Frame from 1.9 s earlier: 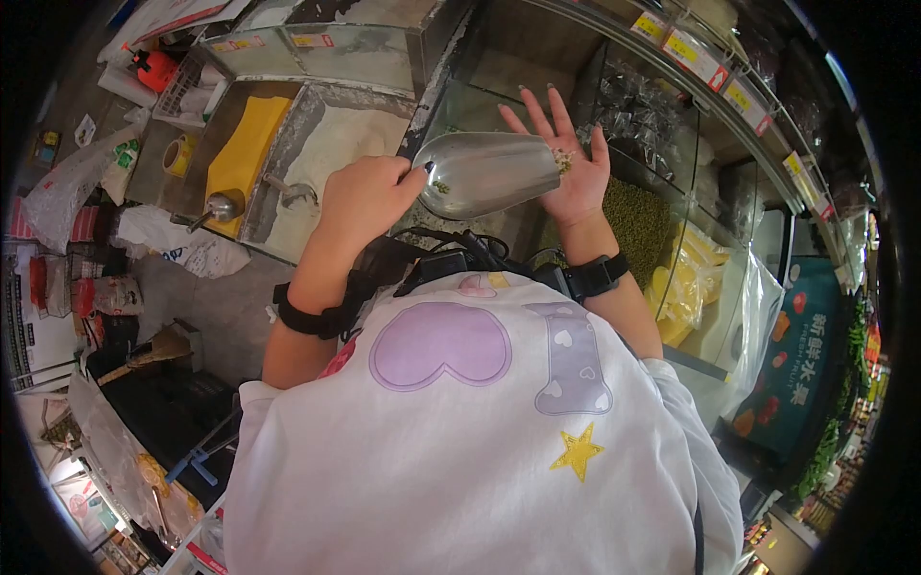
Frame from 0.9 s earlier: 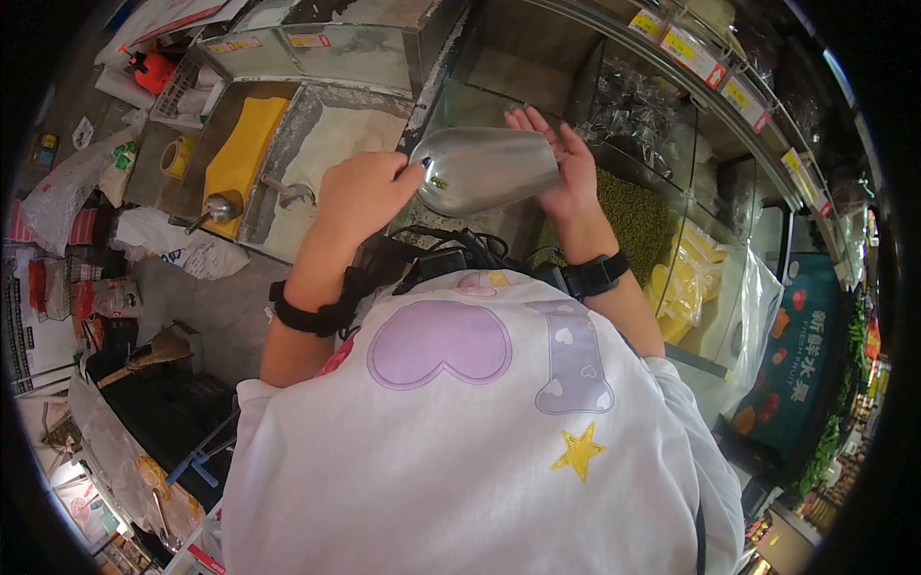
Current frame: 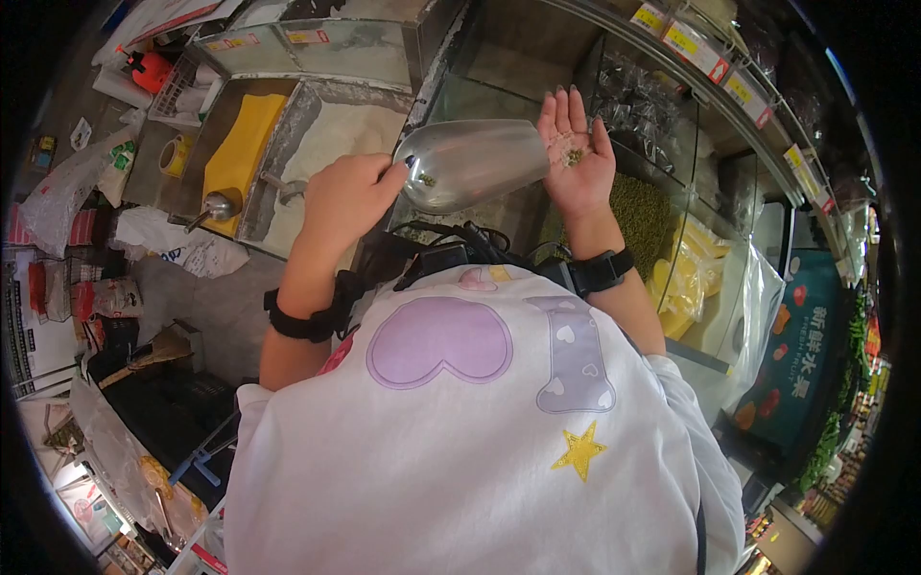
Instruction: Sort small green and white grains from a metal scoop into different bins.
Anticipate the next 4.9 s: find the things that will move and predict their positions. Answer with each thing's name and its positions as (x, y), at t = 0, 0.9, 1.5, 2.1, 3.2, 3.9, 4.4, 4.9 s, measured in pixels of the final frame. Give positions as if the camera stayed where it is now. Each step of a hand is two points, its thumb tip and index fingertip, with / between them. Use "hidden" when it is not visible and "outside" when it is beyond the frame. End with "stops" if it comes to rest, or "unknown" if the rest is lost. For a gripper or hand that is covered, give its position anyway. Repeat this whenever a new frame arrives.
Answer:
metal scoop: (465, 162) (485, 164) stops
left hand: (404, 168)/(385, 183) (423, 162)/(400, 174) (426, 161)/(404, 173) stops
right hand: (603, 119)/(576, 93) (604, 116)/(556, 82) (600, 115)/(551, 83) (595, 117)/(548, 85) (595, 118)/(546, 88) (592, 117)/(542, 90) (589, 117)/(539, 91) (583, 116)/(535, 94)

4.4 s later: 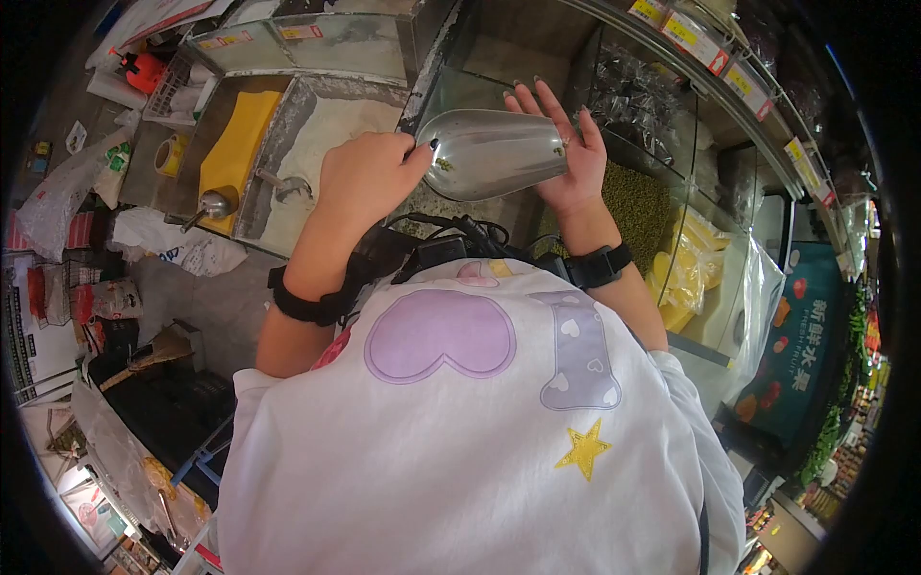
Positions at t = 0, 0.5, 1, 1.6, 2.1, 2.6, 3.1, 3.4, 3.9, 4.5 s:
metal scoop: (485, 152) (485, 154) (486, 154) (467, 142) (458, 145) (476, 159) (489, 158) (490, 156) (490, 157) (488, 165)
left hand: (426, 153)/(403, 166) (427, 153)/(403, 166) (426, 152)/(403, 167) (402, 153)/(387, 175) (397, 157)/(382, 175) (416, 162)/(395, 176) (427, 154)/(403, 168) (430, 153)/(407, 165) (430, 153)/(405, 167) (431, 166)/(411, 178)
right hand: (588, 108)/(536, 82) (582, 107)/(532, 86) (576, 108)/(528, 89) (571, 129)/(540, 115) (613, 116)/(587, 84) (611, 114)/(563, 76) unknown

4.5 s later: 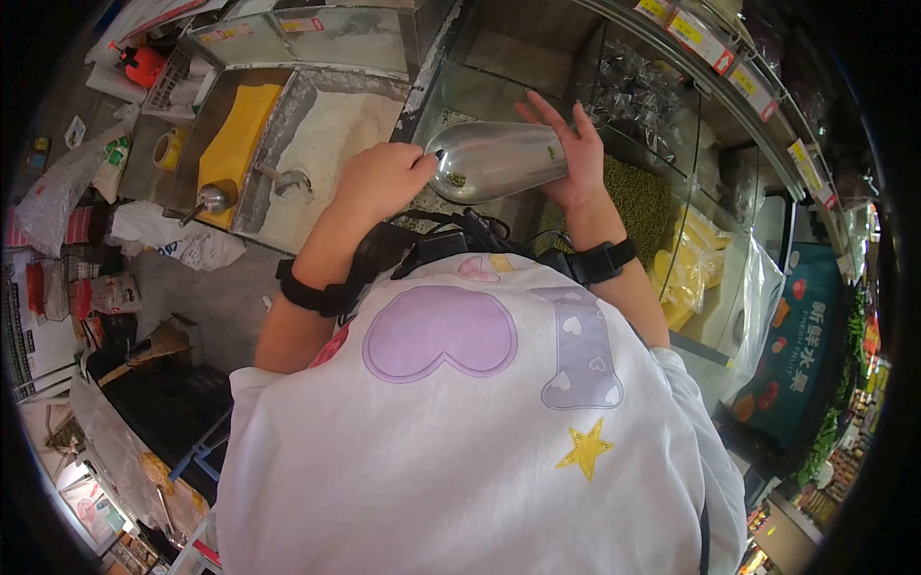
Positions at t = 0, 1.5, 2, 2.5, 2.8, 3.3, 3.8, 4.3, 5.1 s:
metal scoop: (491, 160) (500, 152) (476, 139) (531, 155) (516, 199) (517, 150) (502, 138) (484, 184) (474, 181)
left hand: (433, 160)/(412, 172) (476, 137)/(453, 128) (453, 153)/(455, 148) (507, 160)/(526, 140) (497, 200)/(507, 182) (493, 163)/(512, 142) (481, 154)/(494, 127) (463, 194)/(473, 162) (457, 194)/(460, 161)
right hand: (577, 105)/(527, 95) (659, 252)/(648, 241) unknown

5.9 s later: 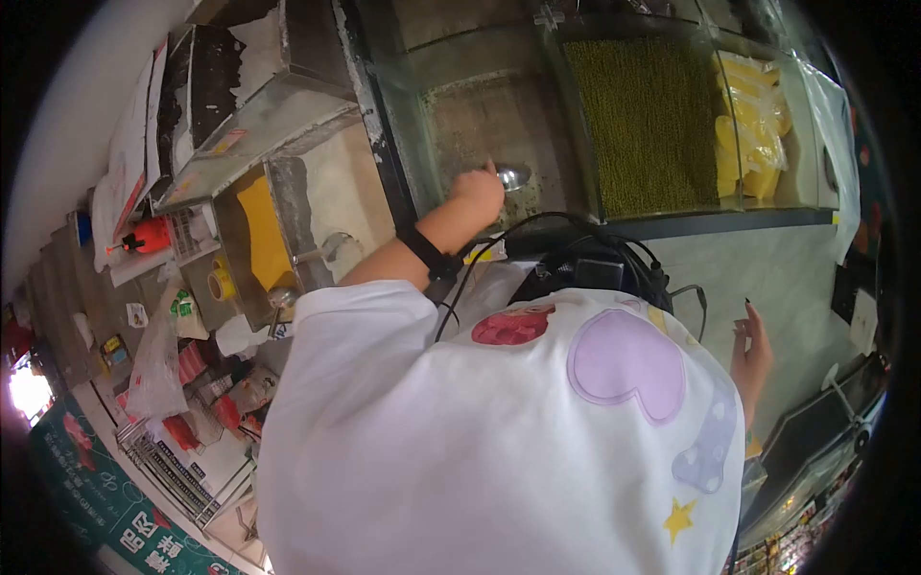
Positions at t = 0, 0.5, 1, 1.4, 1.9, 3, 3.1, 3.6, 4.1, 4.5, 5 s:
metal scoop: (509, 177) (505, 181) (535, 183) (468, 171) (472, 197) (494, 165) (495, 164) (505, 187) (493, 152) (436, 108) (345, 141)
handful of green and white grains: hidden hidden hidden hidden hidden hidden hidden (498, 207) (491, 149) (427, 120) (463, 105)
left hand: (482, 191)/(481, 154) (473, 192)/(505, 168) (505, 196)/(537, 185) (440, 177)/(449, 169) (450, 163)/(456, 162) (474, 140)/(472, 139) (477, 138)/(476, 136) (485, 156)/(486, 154) (450, 138)/(447, 130) (371, 126)/(355, 137) (251, 166)/(246, 179)
right hand: (744, 330)/(750, 303) (741, 323)/(744, 296) (731, 314)/(732, 289) (720, 310)/(719, 287) (725, 326)/(724, 306) (718, 339)/(719, 320) (718, 337)/(719, 318) (721, 345)/(722, 323) (723, 217)/(716, 199) (531, 55)/(503, 59) (461, 67)/(423, 71)

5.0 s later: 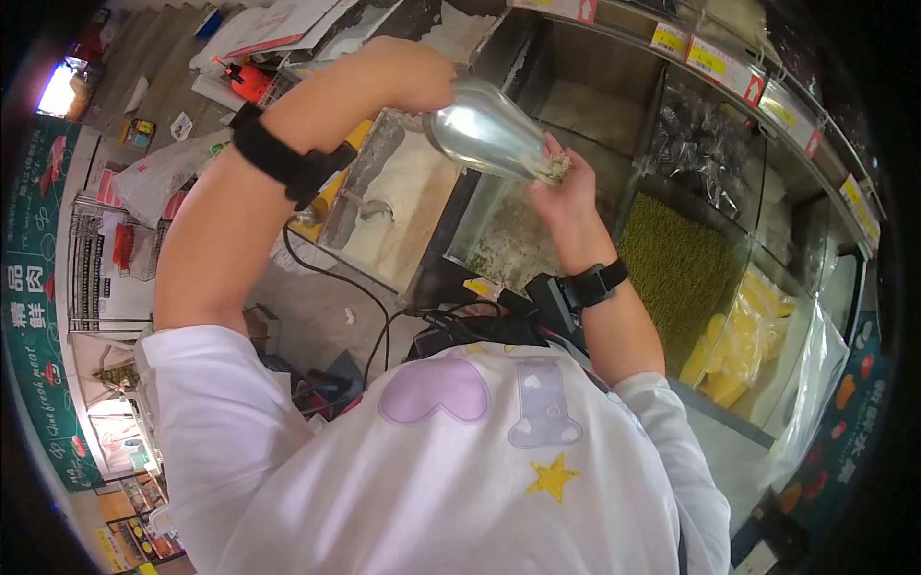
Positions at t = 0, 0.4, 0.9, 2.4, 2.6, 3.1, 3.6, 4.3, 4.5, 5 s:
metal scoop: (484, 131) (462, 185) (442, 196) (495, 171) (491, 176) (486, 176) (484, 175) (456, 188) (455, 193) (465, 194)
handful of green and white grains: (554, 168) (578, 183) (544, 181) (590, 176) (586, 178) (581, 178) (577, 178) (570, 182) (568, 183) (567, 175)
left hand: (431, 95)/(414, 99) (403, 210)/(395, 211) (392, 248)/(400, 229) (423, 209)/(438, 151) (421, 214)/(434, 157) (420, 216)/(431, 158) (421, 216)/(428, 159) (386, 221)/(409, 169) (385, 223)/(408, 169) (392, 221)/(410, 168)
right hand: (567, 151)/(545, 136) (593, 156)/(574, 140) (566, 159)/(543, 134) (617, 158)/(602, 128) (612, 158)/(597, 130) (606, 157)/(589, 130) (601, 156)/(585, 129) (593, 164)/(578, 137) (593, 164)/(578, 137) (585, 156)/(566, 128)

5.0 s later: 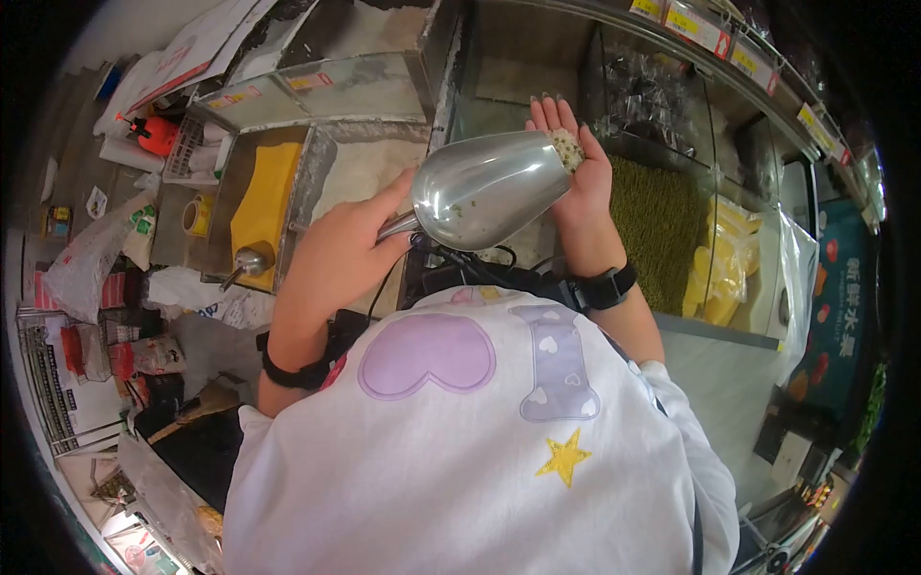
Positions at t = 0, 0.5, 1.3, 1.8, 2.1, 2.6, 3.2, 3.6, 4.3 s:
right hand: (584, 127)/(556, 101) (577, 124)/(545, 99) (573, 125)/(543, 102) (572, 128)/(543, 104) (573, 127)/(541, 102) (571, 127)/(539, 103) stops

